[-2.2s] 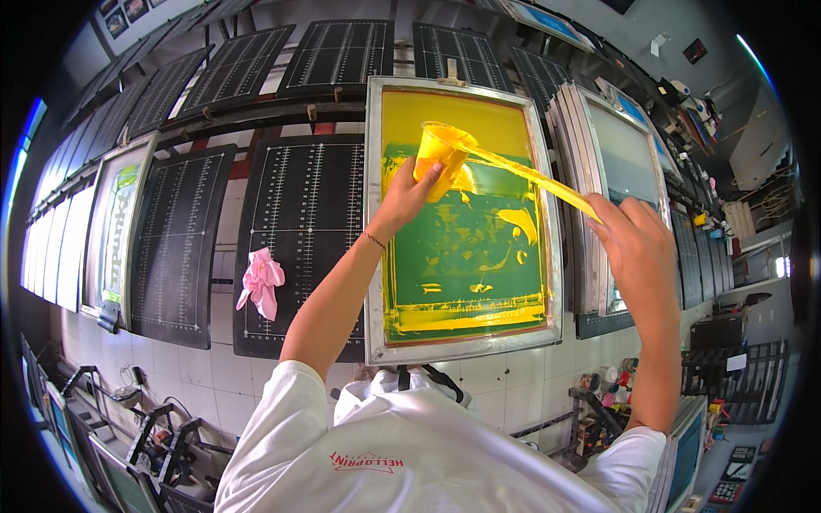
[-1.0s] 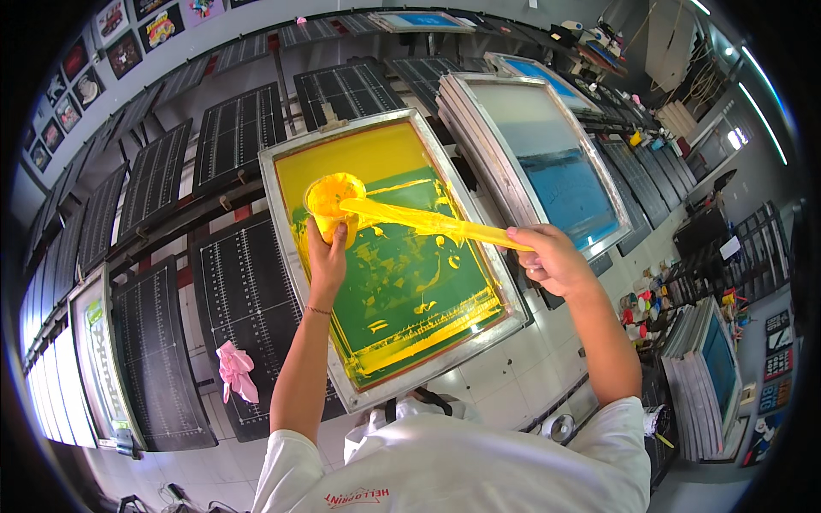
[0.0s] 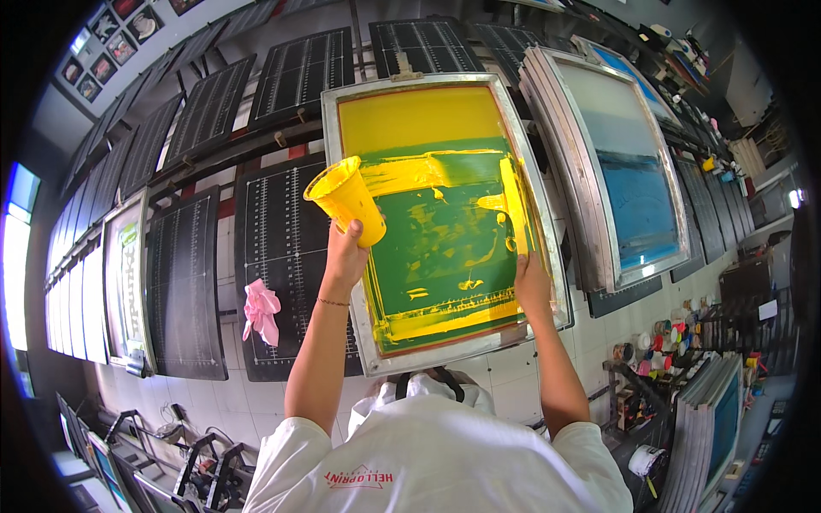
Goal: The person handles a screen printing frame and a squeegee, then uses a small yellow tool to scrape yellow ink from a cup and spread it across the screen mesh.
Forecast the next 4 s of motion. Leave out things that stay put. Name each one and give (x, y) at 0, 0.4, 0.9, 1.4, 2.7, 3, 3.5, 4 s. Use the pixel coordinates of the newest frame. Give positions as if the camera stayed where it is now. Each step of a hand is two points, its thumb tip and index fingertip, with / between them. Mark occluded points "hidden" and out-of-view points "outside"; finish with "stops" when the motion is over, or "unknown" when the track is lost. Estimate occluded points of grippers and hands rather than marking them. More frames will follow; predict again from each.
plastic cup of yellow ink: (346, 200) (331, 216) (325, 214) (313, 216) (371, 184) (425, 185) (455, 207) (429, 190)
long yellow ink spatula: (514, 208) (464, 206) (429, 205) (390, 213) (459, 196) (512, 193) (511, 206) (493, 206)
left hand: (352, 223)/(364, 199) (341, 237)/(346, 213) (336, 237)/(342, 211) (323, 235)/(325, 211) (380, 202)/(364, 192) (429, 212)/(407, 190) (456, 237)/(442, 213) (431, 201)/(429, 198)
right hand: (522, 256)/(527, 259) (467, 256)/(477, 260) (430, 255)/(440, 260) (394, 264)/(405, 269) (499, 235)/(492, 250) (577, 216)/(575, 239) (554, 210)/(567, 210) (562, 240)/(563, 217)

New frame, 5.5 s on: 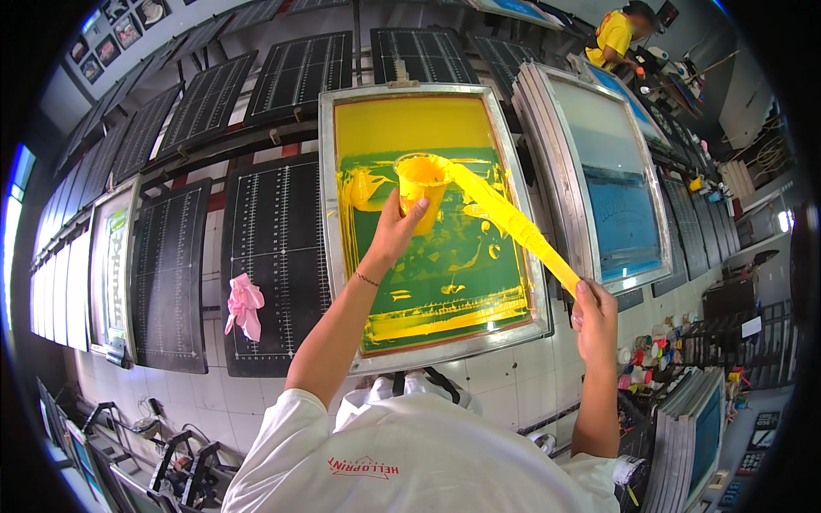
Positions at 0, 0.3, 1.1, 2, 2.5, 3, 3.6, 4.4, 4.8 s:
plastic cup of yellow ink: (421, 189) (440, 199) (379, 192) (294, 259) (306, 225) (301, 221) (301, 221) (373, 195) (448, 216)
long yellow ink spatula: (516, 224) (505, 220) (531, 253) (400, 205) (377, 219) (358, 223) (350, 226) (464, 193) (527, 224)
left hand: (428, 200)/(419, 188) (442, 208)/(435, 198) (373, 202)/(380, 192) (291, 277)/(297, 255) (297, 239)/(309, 226) (292, 233)/(306, 217) (293, 231)/(307, 216) (378, 209)/(368, 197) (447, 244)/(432, 208)
right hand: (579, 281)/(566, 283) (556, 283)/(559, 267) (557, 309)/(547, 310) (413, 255)/(424, 256) (381, 271)/(393, 277) (362, 276)/(373, 282) (361, 269)/(358, 282) (517, 237)/(511, 246) (594, 231)/(613, 249)

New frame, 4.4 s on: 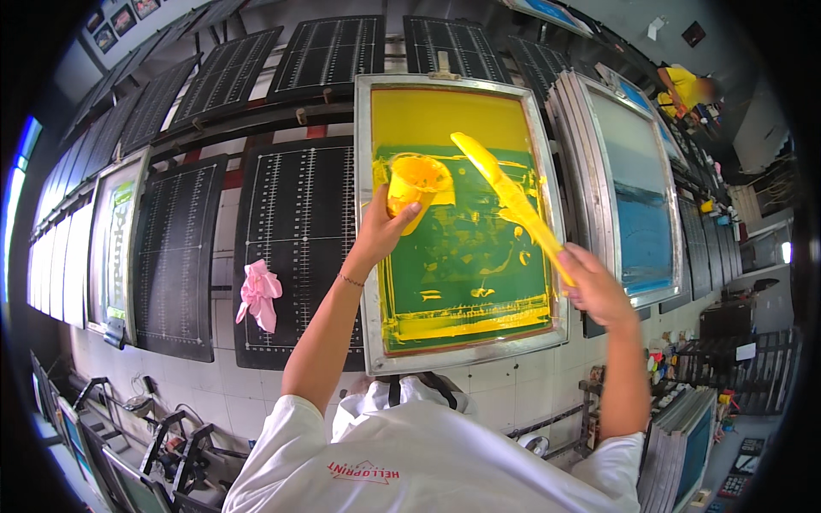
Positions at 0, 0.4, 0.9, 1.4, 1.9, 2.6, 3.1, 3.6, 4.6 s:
plastic cup of yellow ink: (414, 190) (491, 221) (499, 234) (470, 207) (465, 204) (479, 213) (463, 203) (459, 205) (406, 202)
long yellow ink spatula: (513, 200) (581, 244) (546, 240) (537, 235) (570, 238) (567, 230) (557, 244) (580, 240) (584, 275)
left hand: (420, 205)/(407, 191) (489, 250)/(474, 211) (497, 262)/(483, 227) (469, 217)/(465, 211) (462, 204)/(467, 206) (486, 240)/(473, 207) (480, 230)/(462, 203) (476, 233)/(463, 207) (427, 225)/(416, 206)
right hand: (562, 252)/(551, 259) (643, 260)/(654, 278) (600, 254)/(609, 251) (602, 284)/(603, 261) (643, 309)/(647, 278) (648, 268)/(637, 272) (633, 276)/(622, 285) (648, 285)/(633, 295) (619, 329)/(610, 327)

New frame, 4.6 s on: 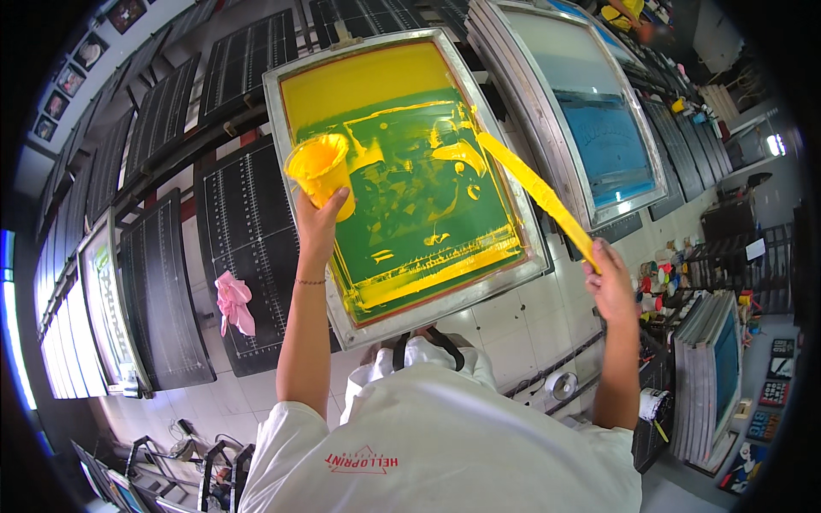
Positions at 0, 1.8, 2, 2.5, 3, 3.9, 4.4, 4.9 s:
plastic cup of yellow ink: (322, 174) (315, 201) (310, 199) (317, 183) (396, 148) (384, 150) (383, 152) (370, 150)
long yellow ink spatula: (539, 192) (454, 178) (439, 170) (402, 165) (460, 154) (447, 160) (472, 146) (460, 193)
left hand: (348, 189)/(335, 175) (332, 226)/(326, 201) (328, 223)/(321, 199) (331, 207)/(320, 185) (407, 172)/(385, 161) (389, 160)/(390, 152) (394, 172)/(382, 155) (383, 170)/(368, 150)
right hand: (595, 242)/(585, 242) (426, 216)/(431, 229) (413, 209)/(420, 222) (414, 201)/(402, 214) (515, 194)/(508, 217) (542, 230)/(532, 186) (564, 215)/(555, 209) (540, 241)/(521, 256)

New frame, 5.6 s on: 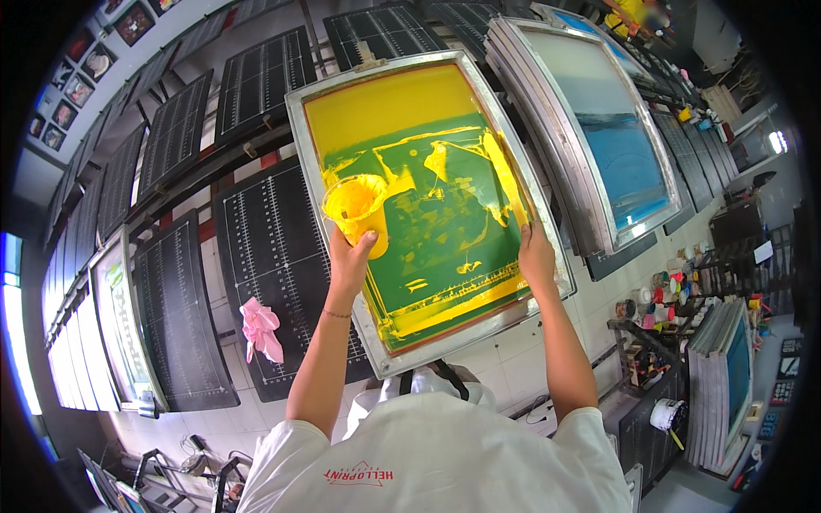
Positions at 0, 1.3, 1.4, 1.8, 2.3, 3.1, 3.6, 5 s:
plastic cup of yellow ink: (358, 213) (309, 244) (308, 243) (303, 242) (298, 243) (304, 240) (389, 203) (435, 177)
long yellow ink spatula: (505, 181) (370, 213) (368, 214) (357, 235) (351, 231) (357, 206) (440, 176) (551, 216)
left hand: (374, 230)/(364, 212) (323, 260)/(316, 242) (320, 259)/(315, 241) (313, 259)/(311, 237) (302, 261)/(306, 238) (313, 256)/(311, 237) (399, 221)/(383, 203) (435, 182)/(435, 177)
right hand: (526, 227)/(528, 230) (389, 267)/(402, 271) (386, 269)/(399, 272) (379, 284)/(392, 290) (368, 286)/(379, 293) (386, 235)/(386, 253) (508, 243)/(510, 250) (615, 298)/(619, 264)

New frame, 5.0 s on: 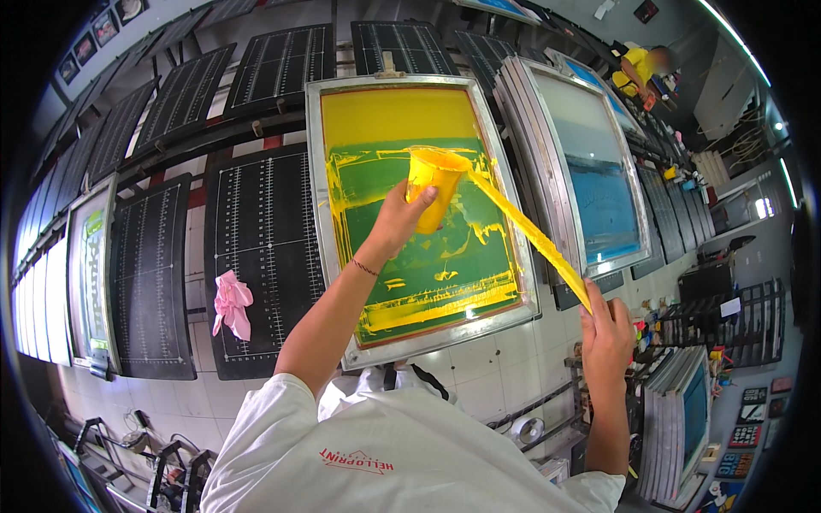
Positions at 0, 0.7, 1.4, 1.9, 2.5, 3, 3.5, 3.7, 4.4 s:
plastic cup of yellow ink: (434, 185) (335, 212) (310, 242) (309, 238) (306, 236) (309, 237) (308, 234) (319, 216) (374, 193)
long yellow ink spatula: (532, 233) (513, 218) (475, 183) (414, 184) (357, 193) (346, 210) (349, 200) (372, 190) (454, 222)
left hand: (434, 187)/(432, 185) (357, 242)/(345, 212) (339, 262)/(322, 241) (335, 255)/(319, 238) (329, 251)/(319, 238) (328, 251)/(319, 237) (328, 249)/(317, 234) (337, 234)/(321, 218) (382, 211)/(365, 199)
right hand: (581, 312)/(589, 281) (532, 271)/(530, 268) (474, 223)/(477, 235) (419, 228)/(426, 238) (372, 239)/(380, 250) (357, 255)/(362, 267) (372, 239)/(364, 254) (410, 237)/(403, 253) (526, 281)/(523, 250)

